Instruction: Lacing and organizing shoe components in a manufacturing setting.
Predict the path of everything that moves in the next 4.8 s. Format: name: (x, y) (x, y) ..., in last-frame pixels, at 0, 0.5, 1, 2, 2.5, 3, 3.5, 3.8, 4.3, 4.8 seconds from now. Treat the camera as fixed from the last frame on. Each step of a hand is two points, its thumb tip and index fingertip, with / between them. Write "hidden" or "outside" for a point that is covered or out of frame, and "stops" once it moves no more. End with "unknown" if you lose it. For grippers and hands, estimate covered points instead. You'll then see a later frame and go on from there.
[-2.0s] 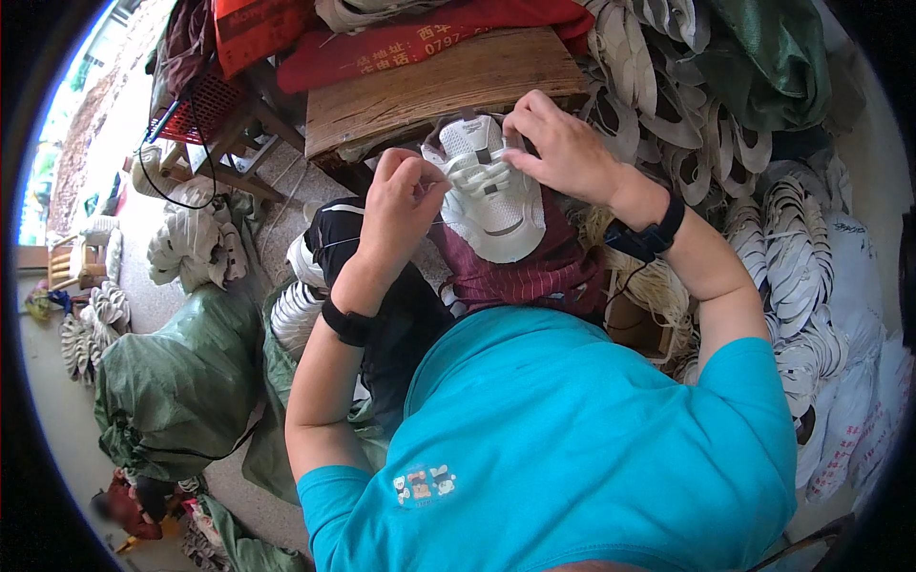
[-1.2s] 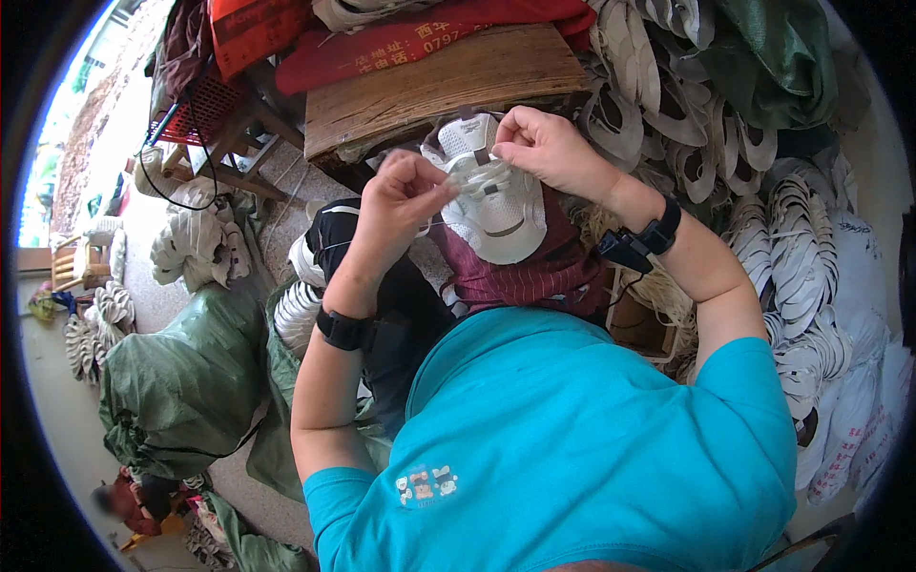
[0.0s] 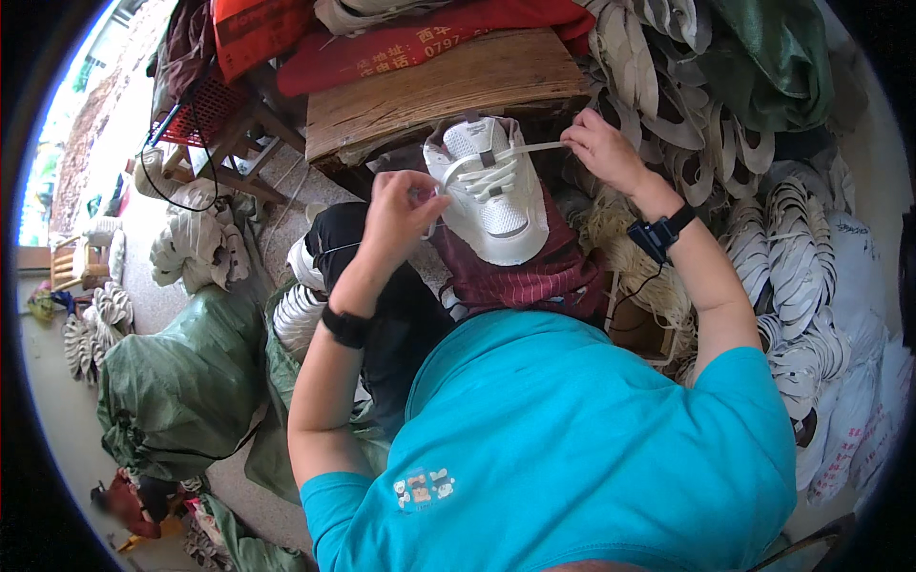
flat white shoelace: (490, 166) (485, 167) (482, 170) (480, 180) (489, 174) (486, 176) (479, 172) (470, 182) (486, 170) (485, 168)
left hand: (441, 199)/(431, 185) (341, 215)/(347, 202) (270, 238)/(275, 232) (439, 172)/(450, 183) (448, 174)/(438, 169) (452, 179)/(440, 173) (438, 89)/(449, 112) (457, 98)/(463, 97) (395, 111)/(413, 125) (397, 152)/(415, 156)
right hand: (571, 141)/(569, 136) (618, 137)/(608, 133) (616, 157)/(608, 154) (525, 155)/(520, 145) (531, 145)/(512, 132) (508, 157)/(519, 152) (474, 134)/(479, 134) (454, 153)/(453, 163) (509, 61)/(483, 61) (536, 130)/(536, 126)

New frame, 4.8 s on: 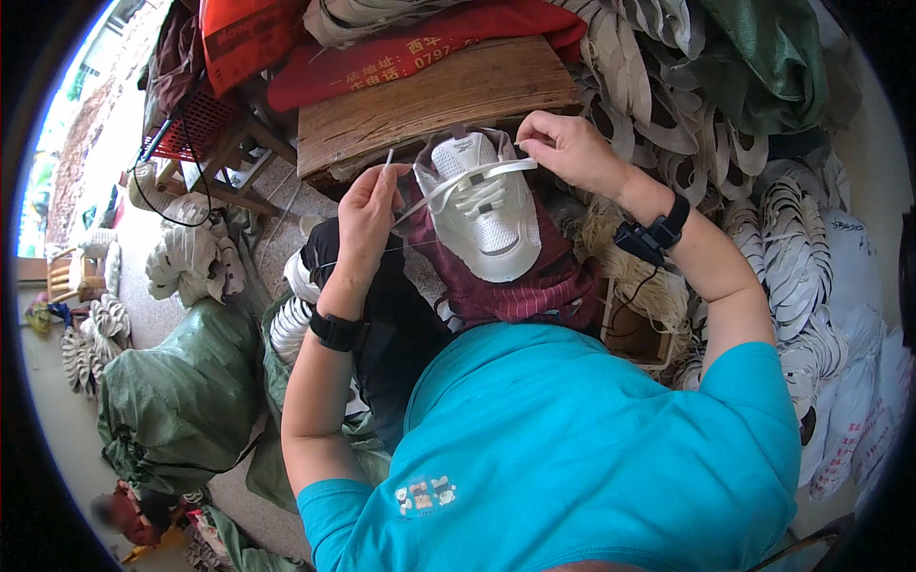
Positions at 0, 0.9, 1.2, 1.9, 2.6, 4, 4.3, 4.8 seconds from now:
white sneaker upper: (299, 273) (299, 273) (299, 273) (303, 281) (305, 286) (476, 192) (490, 203) (489, 194)
left hand: (387, 167)/(406, 170) (423, 183)/(424, 198) (428, 176)/(423, 189) (439, 172)/(436, 175) (312, 270)/(307, 265) (395, 142)/(380, 121) (462, 147)/(433, 106) (456, 141)/(442, 106)
right hand: (527, 141)/(527, 137) (508, 146)/(498, 137) (512, 152)/(498, 144) (505, 155)/(508, 150) (487, 120)/(486, 121) (522, 191)/(498, 189) (534, 109)/(528, 97) (576, 169)/(560, 169)

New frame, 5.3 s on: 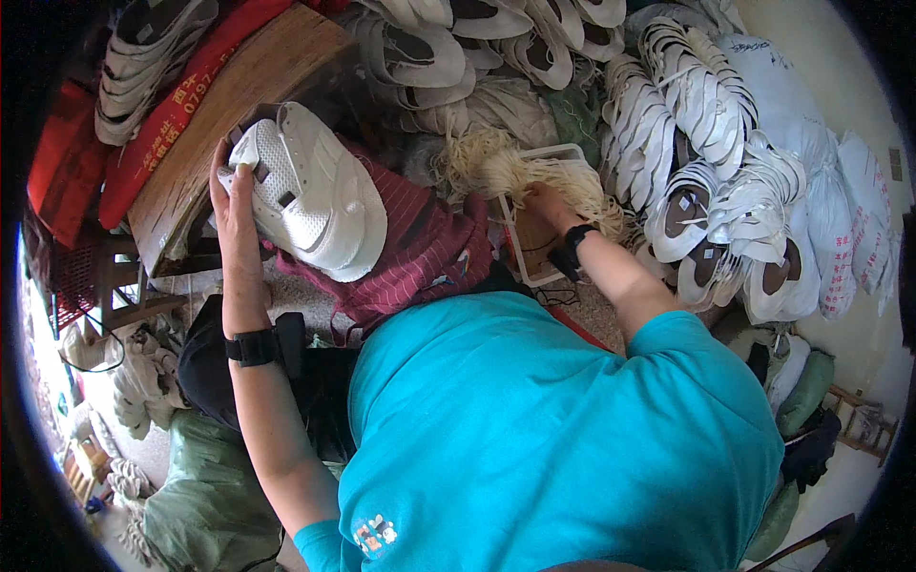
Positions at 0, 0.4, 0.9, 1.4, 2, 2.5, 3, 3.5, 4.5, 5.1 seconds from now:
flat white shoelace: hidden hidden (525, 182) (385, 161) (351, 206) (311, 186) (316, 187) (314, 190) (302, 201) (278, 202)
left hand: (240, 162)/(229, 137) (242, 164)/(230, 139) (254, 162)/(208, 141) (317, 257)/(342, 252) (343, 223)/(350, 222) (304, 207)/(295, 189) (318, 216)/(303, 195) (322, 216)/(308, 199) (316, 212)/(296, 195) (218, 255)/(212, 250)
right hand: (521, 197)/(524, 192) (525, 194)/(533, 192) (513, 193)/(519, 194) (464, 65)/(458, 76) (343, 165)/(310, 150) (332, 179)/(331, 169) (332, 177)/(333, 169) (324, 190)/(324, 184) (310, 185)/(315, 172) (324, 195)/(315, 182)

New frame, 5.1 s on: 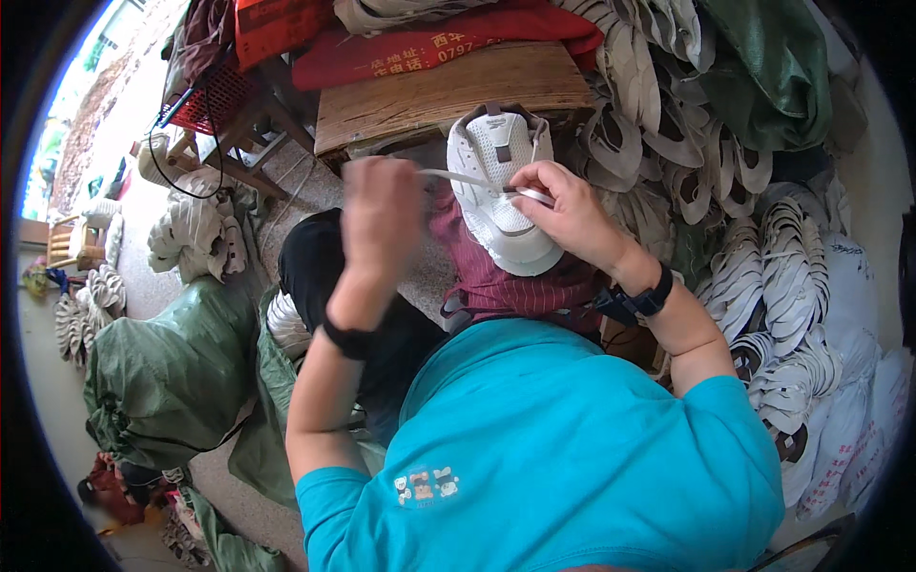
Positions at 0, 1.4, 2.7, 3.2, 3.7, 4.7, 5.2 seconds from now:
flat white shoelace: (484, 183) (531, 195) (502, 194) (495, 194) (490, 193) (536, 187) (529, 179)
left hand: (404, 185)/(403, 177) (487, 201)/(488, 223) (475, 204)/(485, 168) (484, 193)/(480, 182) (496, 145)/(488, 155) (514, 185)/(518, 175) (507, 156)/(503, 158)
right hand: (520, 203)/(518, 188) (706, 261)/(703, 252) (538, 192)/(549, 196) (533, 194)/(541, 175) (542, 192)/(533, 167) (548, 187)/(555, 174) (537, 131)/(535, 143)

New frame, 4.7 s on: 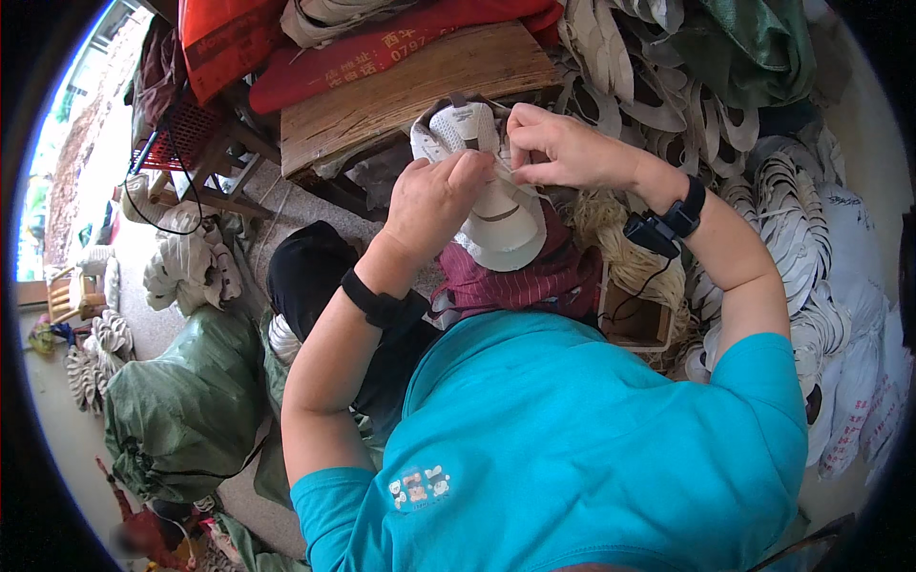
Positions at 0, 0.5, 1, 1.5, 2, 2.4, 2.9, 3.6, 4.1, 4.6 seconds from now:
flat white shoelace: (507, 177) (498, 170) (464, 173) (452, 192) (496, 273) (457, 164) (448, 184) (464, 180) (463, 171) (485, 177)
left hand: (484, 178)/(487, 167) (471, 150)/(468, 153) (450, 136)/(455, 140) (419, 139)/(425, 128) (552, 321)/(559, 354) (356, 85)/(427, 121) (333, 68)/(419, 108) (241, 9)/(370, 104) (210, 190)/(215, 191) (175, 267)/(174, 266)
right hand: (519, 175)/(525, 161) (499, 120)/(499, 131) (473, 143)/(467, 138) (469, 148)/(466, 140) unknown

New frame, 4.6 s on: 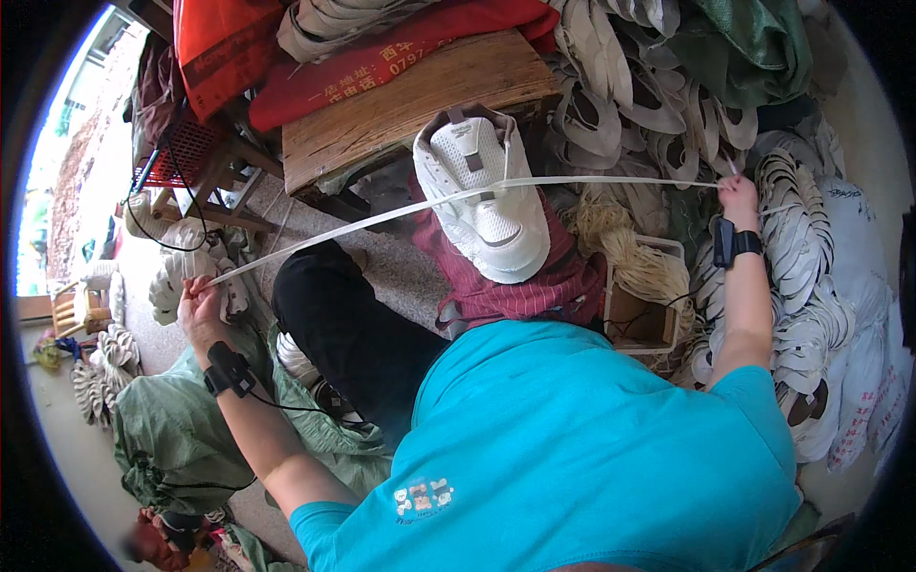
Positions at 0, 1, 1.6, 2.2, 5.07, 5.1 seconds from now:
flat white shoelace: (490, 187) (488, 190) (479, 192) (479, 189) (451, 169) (451, 169)
left hand: (184, 278)/(184, 278) (448, 195)/(466, 213) (452, 203)/(463, 217) (445, 205)/(448, 172) (277, 150)/(308, 140) (273, 154)/(303, 143)
right hand: (732, 173)/(732, 170) (518, 176)/(520, 181) (524, 182)/(522, 176) (528, 172)/(515, 158) (510, 179)/(511, 166) (509, 178)/(512, 165)

